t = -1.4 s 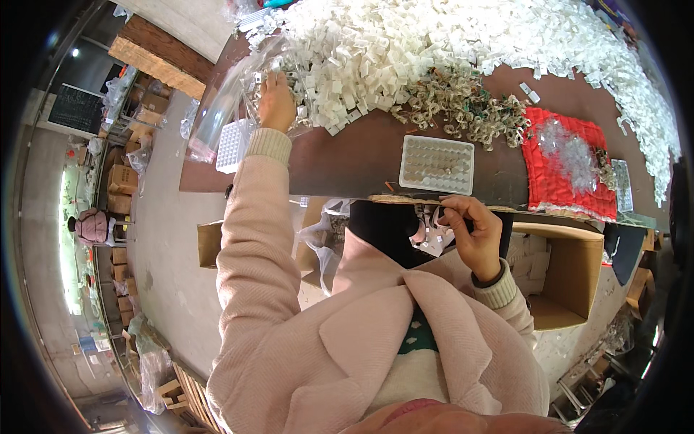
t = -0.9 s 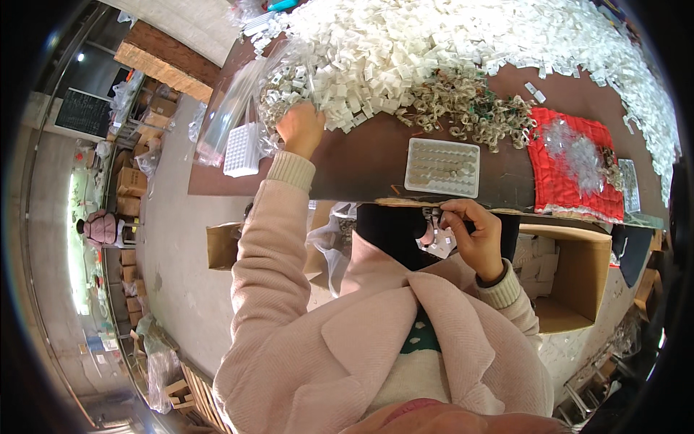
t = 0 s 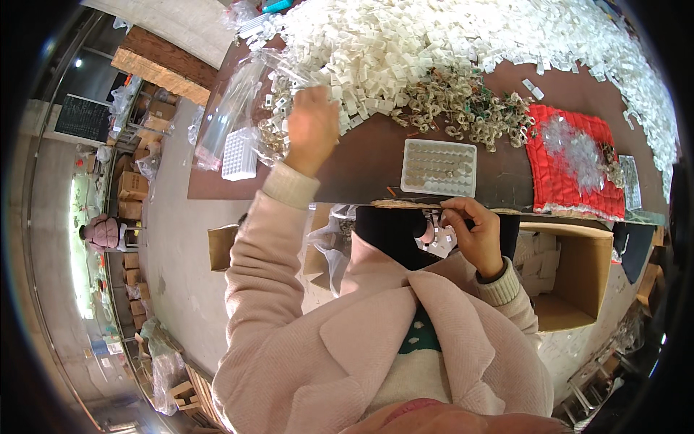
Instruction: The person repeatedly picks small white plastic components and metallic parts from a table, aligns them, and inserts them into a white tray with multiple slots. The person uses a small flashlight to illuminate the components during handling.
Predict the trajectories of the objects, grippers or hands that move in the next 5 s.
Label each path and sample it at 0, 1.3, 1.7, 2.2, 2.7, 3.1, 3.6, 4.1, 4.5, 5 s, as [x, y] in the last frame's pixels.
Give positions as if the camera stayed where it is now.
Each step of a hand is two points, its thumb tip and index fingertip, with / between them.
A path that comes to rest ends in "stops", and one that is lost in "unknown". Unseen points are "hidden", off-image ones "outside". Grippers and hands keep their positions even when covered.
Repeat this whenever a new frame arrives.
clear plastic bag of assembled lights: [280, 109] [285, 122] stops
white hinged plastic battery case: hidden hidden hidden hidden [409, 189] [405, 203] [402, 200] [407, 202] [425, 206] [420, 214]
coiled LED wire with circuit board: hidden hidden hidden hidden hidden hidden [522, 131] [537, 132] [515, 153] [477, 187]
left hand: [333, 107]/[332, 96] [366, 128]/[368, 104] [353, 137]/[355, 113] [339, 134]/[343, 107] [388, 186]/[394, 181] [409, 211]/[418, 192] [404, 208]/[410, 192] [406, 212]/[414, 197] [426, 224]/[435, 202] [421, 232]/[431, 206]
right hand: [447, 213]/[445, 205] [450, 213]/[447, 208] [449, 217]/[446, 212] [443, 220]/[440, 215] [430, 217]/[430, 199] [420, 227]/[424, 206] [522, 135]/[526, 121] [543, 134]/[547, 122] [473, 201]/[472, 183] [450, 218]/[443, 205]

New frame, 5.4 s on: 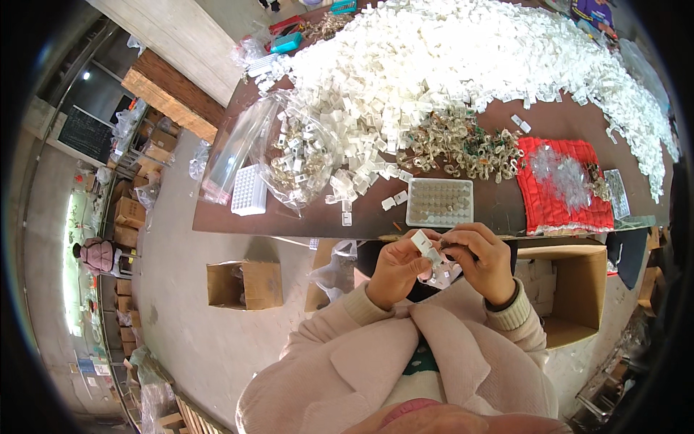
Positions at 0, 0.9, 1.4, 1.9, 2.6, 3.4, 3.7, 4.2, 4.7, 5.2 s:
white hinged plastic battery case: [426, 246] [416, 238] [419, 234] [414, 231] [411, 228] [406, 227] [407, 226] [409, 223] [412, 220] [407, 225]
coiled LED wire with circuit board: [442, 246] [439, 235] [432, 247] [428, 250] [429, 253] [417, 259] [415, 259] [419, 254] [420, 257] [412, 265]
left hand: [431, 262]/[437, 241] [420, 248]/[425, 228] [424, 246]/[424, 235] [418, 247]/[413, 236] [409, 246]/[401, 234] [397, 239]/[398, 230] [397, 237]/[398, 229] [399, 235]/[400, 226] [402, 236]/[404, 228] [402, 241]/[401, 233]
right hand: [450, 250]/[450, 235] [449, 241]/[450, 232] [440, 248]/[440, 237] [431, 253]/[429, 239] [433, 249]/[438, 235] [454, 212]/[451, 203] [447, 214]/[442, 205] [441, 214]/[434, 204] [427, 242]/[419, 226] [421, 251]/[411, 231]

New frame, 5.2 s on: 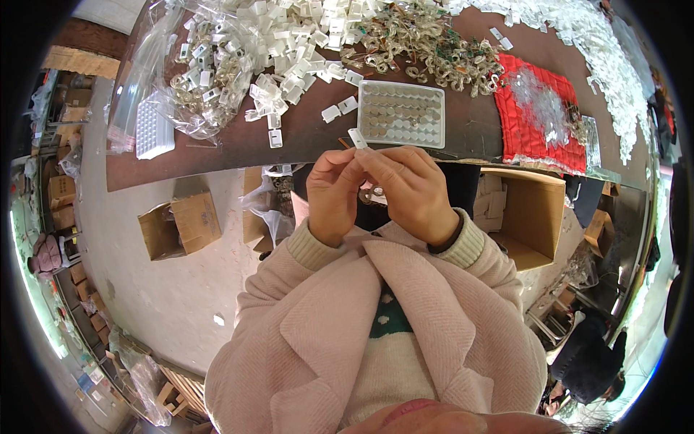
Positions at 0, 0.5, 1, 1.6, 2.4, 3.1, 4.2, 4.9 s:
white hinged plastic battery case: [360, 143] [359, 145] [361, 146] [379, 168] [376, 166] [390, 169] [396, 176] [395, 173]
coiled LED wire with circuit board: [369, 195] [370, 191] [368, 201] [373, 203] [373, 205] [384, 206] [399, 205] [405, 209]
left hand: [353, 163]/[352, 154] [346, 160]/[348, 152] [346, 163]/[351, 157] [356, 167]/[369, 157] [358, 166]/[376, 157] [373, 158]/[387, 164] [379, 173]/[384, 161] [382, 167]/[399, 157]
right hand: [381, 178]/[368, 154] [384, 146]/[381, 135] [376, 173]/[371, 158] [385, 168]/[392, 152] [390, 187]/[391, 175] [522, 133]/[523, 122] [409, 177]/[410, 170] [507, 112]/[508, 102]

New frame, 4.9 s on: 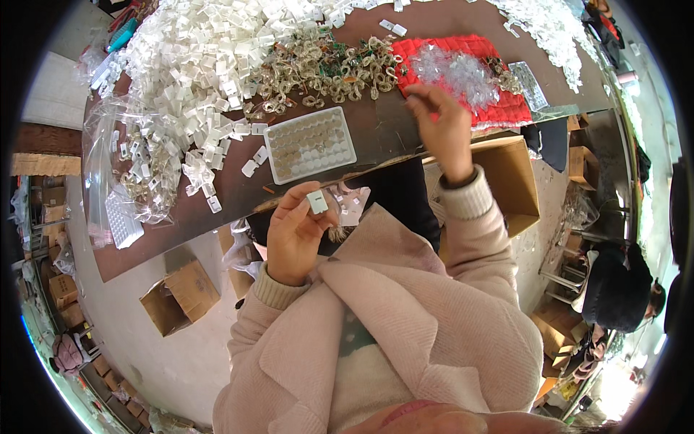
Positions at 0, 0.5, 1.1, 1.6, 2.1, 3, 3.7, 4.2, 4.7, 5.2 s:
white hinged plastic battery case: [317, 202] hidden hidden hidden [277, 231] hidden [264, 226] [265, 229] hidden hidden
white hinged plastic battery case: [255, 162] [255, 162] [255, 162] [255, 162] [255, 162] [256, 161] [276, 196] [271, 194] stops
coiled LED wire with circuit board: hidden [419, 58] [322, 188] [321, 204] [317, 211] [324, 195] [302, 224] [304, 225] [306, 230] [299, 229]
left hand: [301, 201]/[316, 185] [303, 197]/[316, 193] [310, 195]/[312, 182] [308, 207]/[314, 195] [313, 217]/[306, 196] [258, 171]/[248, 155] [293, 211]/[276, 198] [287, 209]/[266, 201] [283, 215]/[268, 206] [276, 208]/[275, 204]
right hand: [412, 98]/[410, 88] [415, 63]/[419, 60] [322, 199]/[309, 176] [331, 194]/[324, 186] [329, 212]/[322, 203] [335, 191]/[327, 186] [311, 202]/[305, 194] [305, 215]/[297, 199] [302, 206]/[309, 192] [303, 217]/[290, 200]

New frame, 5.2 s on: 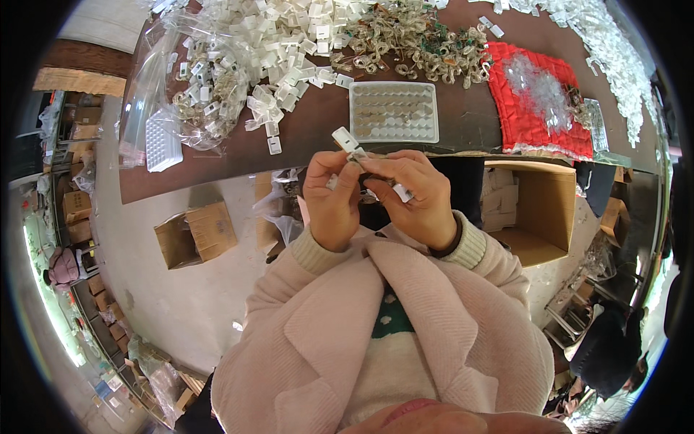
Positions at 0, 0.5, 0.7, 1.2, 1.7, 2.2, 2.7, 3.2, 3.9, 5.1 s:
white hinged plastic battery case: [350, 145] [343, 144] [342, 144] [347, 139] [359, 145] [358, 146] [356, 141] [354, 145] [370, 156] [371, 168]
coiled LED wire with circuit board: [365, 193] [364, 192] [361, 192] [363, 192] [366, 203] [367, 197] [370, 196] [368, 201] [374, 207] [374, 209]
thin metal hand tool: hidden hidden hidden hidden hidden [411, 120] hidden hidden hidden [482, 154]
left hand: [347, 166]/[346, 161] [338, 160]/[339, 151] [337, 159]/[340, 151] [347, 163]/[345, 149] [353, 162]/[357, 154] [350, 156]/[354, 150] [353, 161]/[356, 152] [347, 158]/[354, 150] [352, 161]/[363, 153] [349, 159]/[362, 158]
right hand: [374, 182]/[368, 161] [396, 125]/[389, 113] [388, 124]/[376, 113] [373, 158]/[366, 147] [380, 163]/[368, 152] [411, 124]/[410, 115] [381, 151]/[374, 144] [376, 175]/[368, 158] [379, 148]/[380, 134] [464, 133]/[464, 120]

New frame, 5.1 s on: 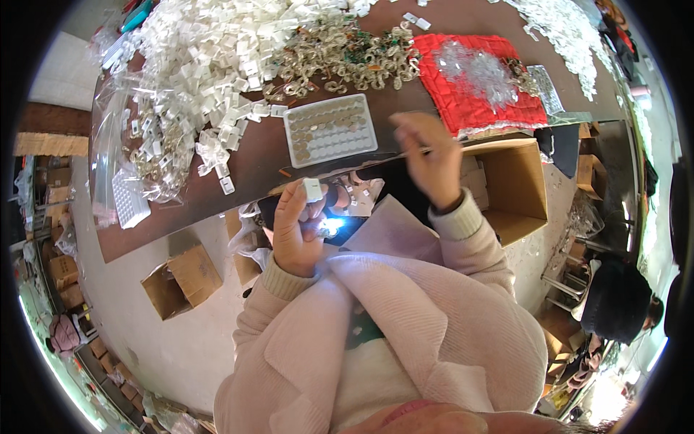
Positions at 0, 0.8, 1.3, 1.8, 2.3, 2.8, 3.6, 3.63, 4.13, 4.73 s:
white hinged plastic battery case: [312, 190] [319, 189] [323, 189] [319, 194] [324, 198] [310, 194] [260, 201] [258, 201] [231, 206] [266, 209]
white hinged plastic battery case: [224, 179] [224, 179] [224, 179] [224, 179] [224, 179] [224, 179] [224, 179] [224, 179] [224, 179] [288, 192]
coiled LED wire with circuit board: hidden hidden hidden hidden hidden [381, 66] [323, 184] [322, 183] [325, 173] [305, 190]
thin metal hand tool: [425, 150] hidden hidden hidden hidden hidden hidden hidden [337, 173] hidden
left hand: [294, 185]/[308, 181] [303, 189]/[313, 178] [307, 194]/[312, 176] [303, 197]/[306, 186] [312, 194]/[310, 186] [303, 190]/[316, 177] [316, 190]/[316, 181] [312, 189]/[313, 180] [246, 184]/[237, 186] [285, 202]/[275, 189]
right hand: [403, 133]/[399, 120] [463, 90]/[462, 85] [420, 120]/[413, 111] [330, 187]/[327, 180] [337, 188]/[326, 184] [382, 68]/[380, 56] [334, 188]/[326, 173] [332, 188]/[325, 172] [339, 175]/[332, 167] [324, 187]/[310, 181]

